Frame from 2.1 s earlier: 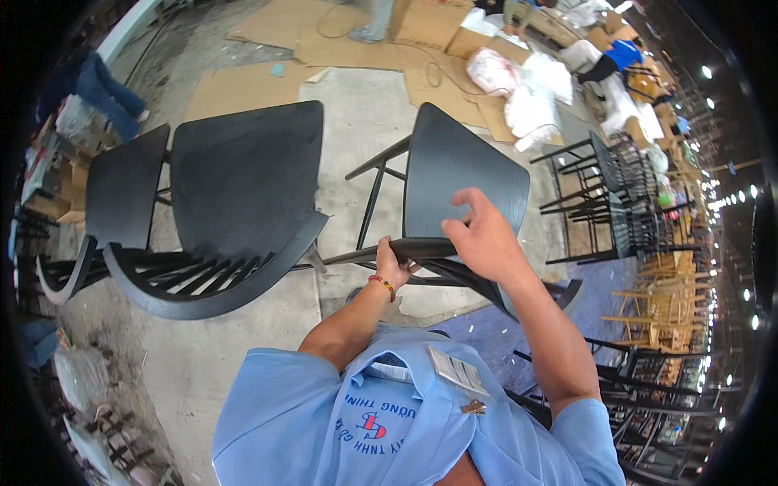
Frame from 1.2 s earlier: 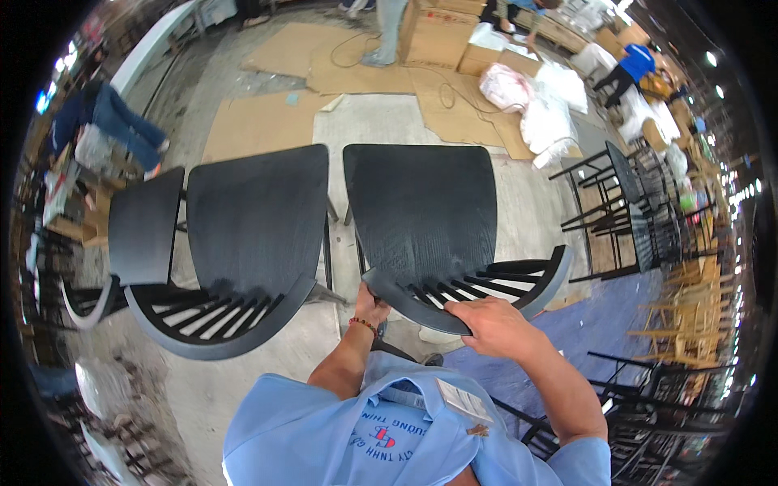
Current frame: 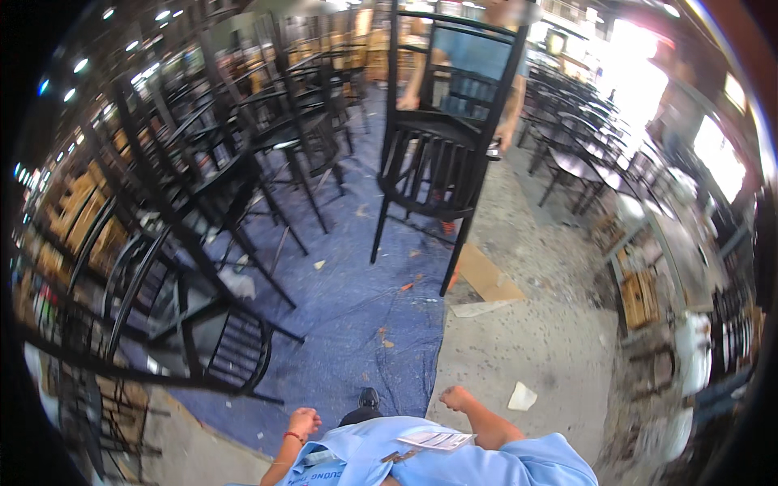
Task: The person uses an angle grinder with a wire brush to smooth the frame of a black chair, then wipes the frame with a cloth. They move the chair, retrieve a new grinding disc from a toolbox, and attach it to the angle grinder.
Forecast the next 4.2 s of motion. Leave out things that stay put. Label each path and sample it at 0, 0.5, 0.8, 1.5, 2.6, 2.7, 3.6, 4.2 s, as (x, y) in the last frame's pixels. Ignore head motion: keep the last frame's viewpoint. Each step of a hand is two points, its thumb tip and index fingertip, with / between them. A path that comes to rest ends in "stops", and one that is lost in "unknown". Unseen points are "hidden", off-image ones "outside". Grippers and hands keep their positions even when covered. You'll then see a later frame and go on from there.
black spindle-back bar chair: (444, 122) (444, 122) (444, 122) (444, 122) (514, 260) (517, 261) (516, 258) (506, 265)
left hand: (315, 406)/(318, 408) (407, 342)/(405, 343) (478, 362)/(473, 365) (544, 327)/(540, 334) (537, 299)/(523, 316) (533, 303)/(520, 318) (521, 317)/(510, 331) (521, 323)/(506, 334)
right hand: (438, 398)/(440, 399) (492, 409)/(490, 411) (557, 415)/(553, 416) (598, 337)/(594, 338) (548, 234)/(542, 237) (546, 236)/(543, 238) (539, 222)/(534, 227) (519, 241)/(511, 244)

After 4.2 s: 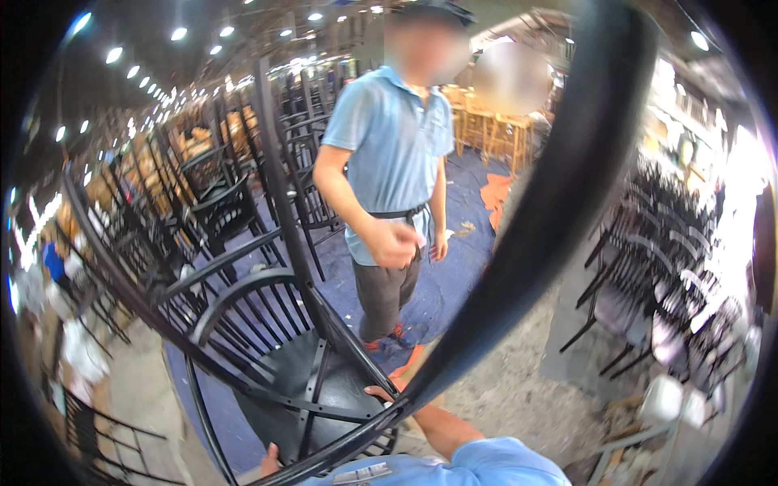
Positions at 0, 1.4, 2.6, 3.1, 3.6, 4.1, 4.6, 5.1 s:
black spindle-back bar chair: (314, 395) (319, 407) (329, 405) (334, 424) (326, 402) (334, 419) (340, 435) (379, 458)
left hand: (274, 440)/(280, 440) (293, 453)/(304, 455) (360, 482)/(363, 483) outside (294, 453)/(300, 456) (312, 466)/(316, 465) outside (463, 485)/(464, 485)
right hand: (366, 390)/(376, 386) (387, 382)/(384, 388) (478, 428)/(483, 433) (498, 400)/(500, 401) (398, 382)/(404, 377) (416, 396)/(424, 394) (386, 394)/(374, 404) (377, 479)/outside

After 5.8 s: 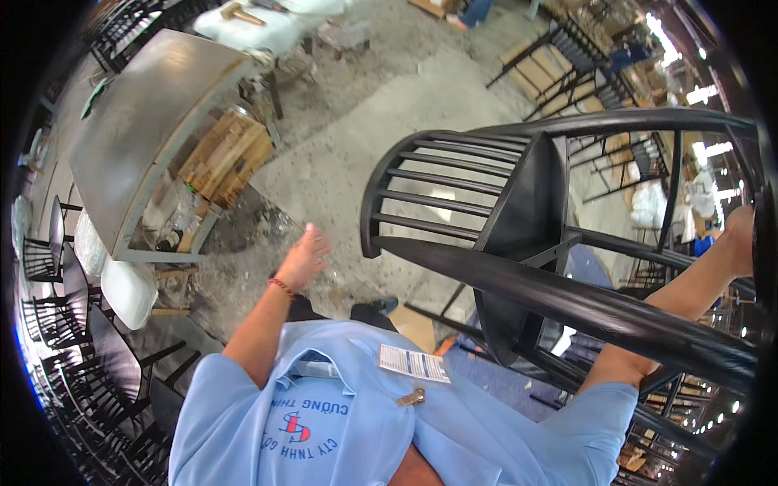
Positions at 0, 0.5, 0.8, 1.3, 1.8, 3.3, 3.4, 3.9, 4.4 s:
black spindle-back bar chair: (386, 237) (102, 169) hidden (51, 139) (89, 49) hidden hidden hidden hidden
left hand: (313, 227)/(323, 234) (110, 202)/(136, 176) unknown

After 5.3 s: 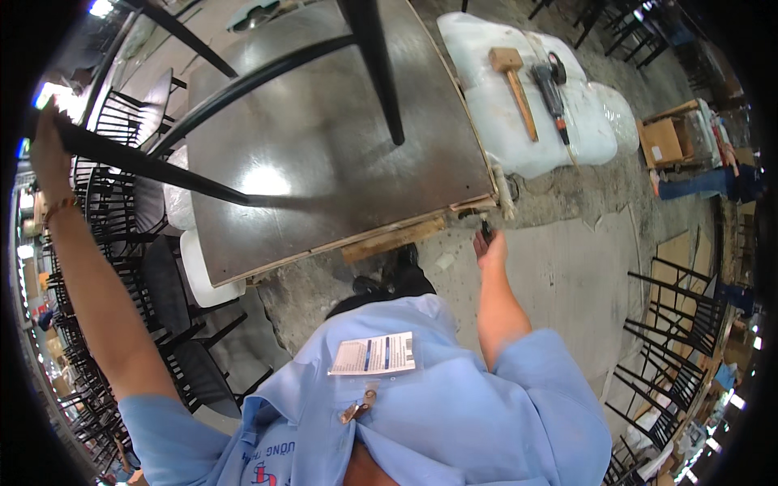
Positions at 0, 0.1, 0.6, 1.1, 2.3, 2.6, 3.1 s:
black spindle-back bar chair: (250, 35) (257, 49) outside outside outside stops
small dark hand tool: (486, 231) (494, 231) (423, 132) (410, 56) (409, 48) (406, 42) (402, 40)
right hand: (498, 236)/(491, 235) (485, 230)/(479, 229) (428, 88)/(433, 93) (402, 30)/(406, 34) (396, 23)/(402, 26) (394, 16)/(399, 22) (389, 16)/(395, 18)

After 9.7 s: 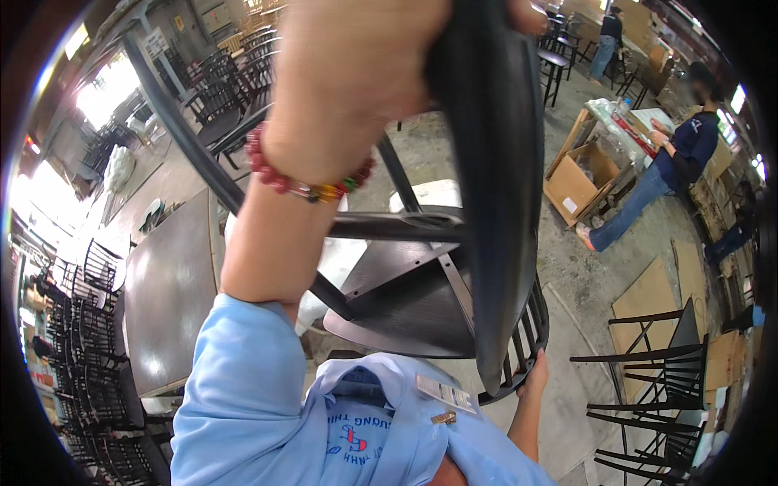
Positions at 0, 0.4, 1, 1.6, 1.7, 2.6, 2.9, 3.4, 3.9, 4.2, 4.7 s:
black spindle-back bar chair: (419, 292) (446, 234) (444, 207) (427, 198) stops
angle grinder: (274, 253) (274, 253) (274, 253) (274, 253) (274, 253) (280, 247) (283, 268) (309, 310) (290, 343) (284, 347) (298, 247)
left hand: outside outside/(632, 7) (439, 150)/(434, 138) (474, 211)/(467, 194) (476, 215)/(468, 199) (289, 277)/(287, 275) (290, 302)/(287, 301) (315, 364)/(315, 339) (330, 390)/(315, 376) (267, 429)/(266, 424) (258, 466)/(262, 467)
right hand: (541, 349)/(531, 354) (512, 330)/(501, 327) (465, 376)/(461, 378) (493, 314)/(492, 316) (491, 331)/(491, 332) (454, 374)/(455, 372) (453, 351)/(454, 347) (338, 333)/(330, 318) (283, 374)/(283, 355) (276, 368)/(281, 350) (276, 259)/(289, 247)

